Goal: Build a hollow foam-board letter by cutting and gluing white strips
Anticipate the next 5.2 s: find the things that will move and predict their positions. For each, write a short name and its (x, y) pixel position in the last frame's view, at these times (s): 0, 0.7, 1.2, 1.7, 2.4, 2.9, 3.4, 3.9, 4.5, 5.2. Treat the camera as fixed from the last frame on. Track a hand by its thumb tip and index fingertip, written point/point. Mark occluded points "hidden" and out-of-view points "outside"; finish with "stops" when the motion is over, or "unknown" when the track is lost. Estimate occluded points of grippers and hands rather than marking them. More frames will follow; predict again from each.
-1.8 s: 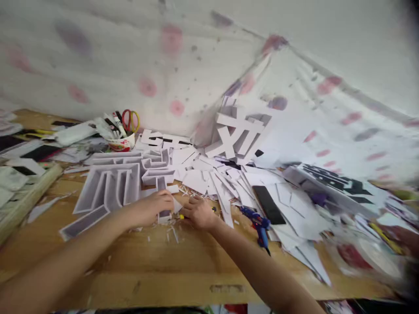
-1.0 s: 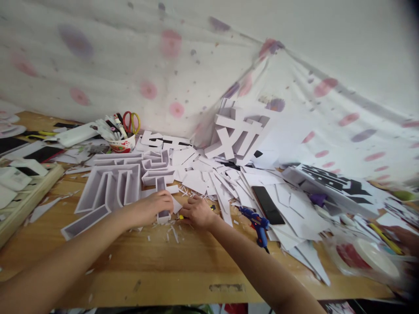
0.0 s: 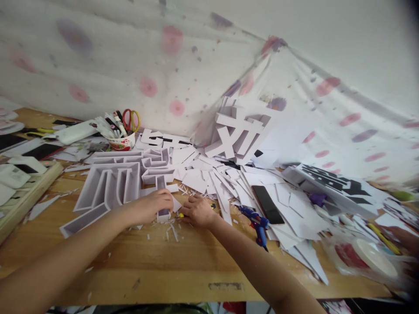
yellow and black utility knife: (182, 215) (183, 215) (183, 215) (182, 217) (181, 220) (196, 215) (207, 207) (230, 216) stops
blue hot glue gun: (256, 221) (256, 221) (256, 221) (256, 221) (256, 221) (256, 221) (256, 221) (256, 221) (256, 218) (209, 195)
small white foam strip: hidden hidden hidden hidden hidden hidden hidden hidden (169, 207) (173, 183)
left hand: (153, 211)/(170, 216) (153, 211)/(170, 215) (153, 210)/(170, 215) (153, 211)/(170, 215) (150, 210)/(170, 215) (147, 211)/(173, 208) (162, 214)/(160, 212) (167, 208)/(164, 212) (172, 204)/(165, 209) (163, 191)/(168, 186)
right hand: (178, 220)/(184, 213) (178, 219)/(184, 212) (178, 220)/(184, 213) (177, 221)/(184, 214) (176, 221)/(183, 215) (188, 212)/(194, 212) (196, 201)/(199, 204) (220, 211)/(219, 213) (254, 223)/(262, 226) (203, 202)/(202, 202)

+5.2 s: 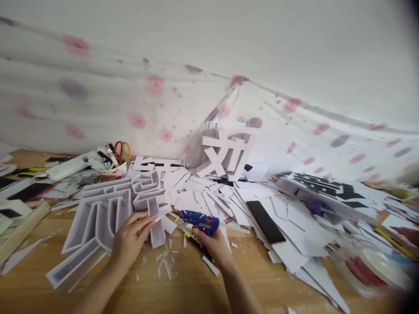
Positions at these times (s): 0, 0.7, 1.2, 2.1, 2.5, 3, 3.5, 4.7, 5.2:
blue hot glue gun: (200, 221) (185, 225) (186, 224) (192, 221) (193, 218) (196, 221) stops
right hand: (193, 229)/(193, 229) (180, 233)/(177, 227) (181, 232)/(179, 226) (185, 227)/(184, 220) (188, 224)/(188, 220) (191, 227)/(190, 229) (191, 229)/(190, 229) (192, 225)/(192, 230) (191, 225)/(190, 229)

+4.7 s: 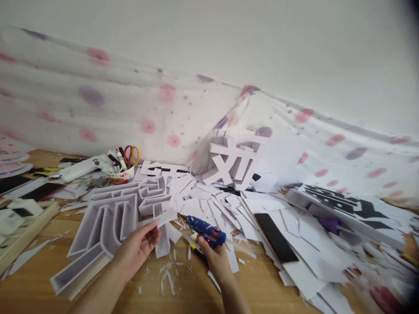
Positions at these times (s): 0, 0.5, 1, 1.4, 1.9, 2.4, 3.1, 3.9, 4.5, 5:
blue hot glue gun: (206, 230) (205, 231) (202, 233) (200, 234) (195, 236) (192, 241) (266, 263) stops
small white foam strip: (166, 217) (166, 218) (166, 218) (167, 218) (168, 218) (168, 218) (165, 218) (161, 238) (162, 250) (168, 239)
left hand: (156, 224)/(157, 223) (156, 225)/(156, 224) (157, 225)/(157, 224) (157, 225)/(157, 225) (158, 225)/(159, 224) (161, 224)/(160, 224) (161, 222)/(157, 220) (156, 235)/(154, 239) (159, 254)/(161, 257) (162, 234)/(166, 233)
right hand: (199, 236)/(198, 241) (198, 236)/(197, 239) (195, 238)/(195, 233) (193, 241)/(193, 243) (189, 244)/(186, 238) (186, 250)/(184, 241) (258, 267)/(259, 266) (274, 298)/(285, 305) (169, 260)/(167, 229) (177, 244)/(173, 239)

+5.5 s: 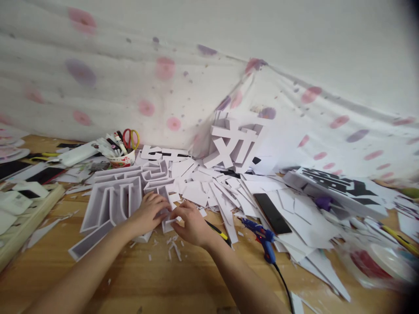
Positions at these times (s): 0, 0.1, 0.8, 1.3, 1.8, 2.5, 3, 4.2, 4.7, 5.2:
left hand: (165, 213)/(170, 212) (165, 213)/(170, 211) (165, 212)/(170, 212) (164, 213)/(169, 211) (165, 213)/(169, 211) (164, 213)/(169, 211) (164, 226)/(167, 219) (167, 227)/(166, 226) (166, 225)/(167, 216) (167, 227)/(167, 218)
right hand: (174, 224)/(170, 222) (174, 225)/(169, 224) (171, 226)/(168, 225) (172, 225)/(168, 225) (171, 225)/(168, 226) (170, 226)/(168, 226) (172, 228)/(168, 225) (176, 227)/(175, 232) (175, 227)/(174, 229) (176, 224)/(179, 224)

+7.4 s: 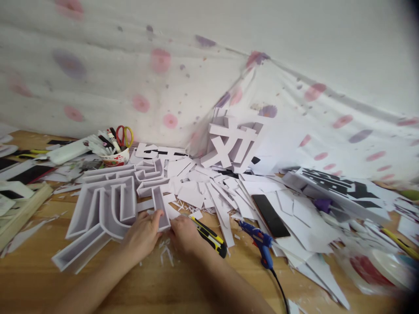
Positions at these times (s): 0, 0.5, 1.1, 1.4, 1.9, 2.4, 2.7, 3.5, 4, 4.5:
wide white foam strip: (191, 194) (191, 194) (191, 194) (191, 194) (191, 194) (190, 193) (164, 193) (141, 190) stops
left hand: (157, 229)/(163, 217) (155, 231)/(158, 208) (131, 199)/(125, 209) (127, 193)/(127, 189) (132, 184)/(132, 181) (128, 189)/(129, 186) (127, 184)/(130, 184) (128, 197)/(134, 188) (128, 199)/(134, 191) (134, 195)/(134, 188)
right hand: (169, 232)/(169, 231) (180, 229)/(178, 230) (192, 222)/(194, 229) (198, 213)/(194, 214) (193, 199)/(194, 194) (197, 193)/(195, 191) (173, 191)/(168, 189) (152, 184)/(143, 183) stops

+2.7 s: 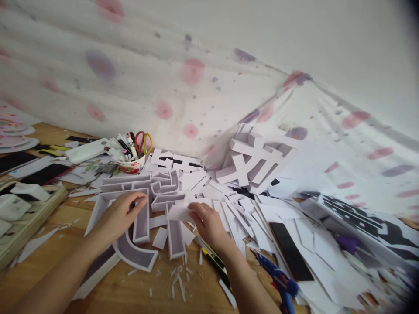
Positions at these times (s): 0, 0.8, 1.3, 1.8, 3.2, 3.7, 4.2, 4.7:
wide white foam strip: (181, 212) (157, 206) (156, 205) (157, 206) (161, 204) (162, 202) (191, 222) (206, 249)
left hand: (146, 200)/(147, 198) (145, 214)/(150, 203) (144, 215)/(150, 205) (151, 212)/(151, 203) (160, 206)/(162, 191) (162, 205)/(163, 189) (185, 232)/(189, 212) (204, 262)/(196, 244)
right hand: (192, 213)/(187, 209) (170, 202)/(161, 199) (170, 202)/(162, 199) (170, 201)/(162, 199) (170, 201)/(161, 198) (172, 198)/(161, 196) (205, 213)/(196, 205) (219, 269)/(216, 250)

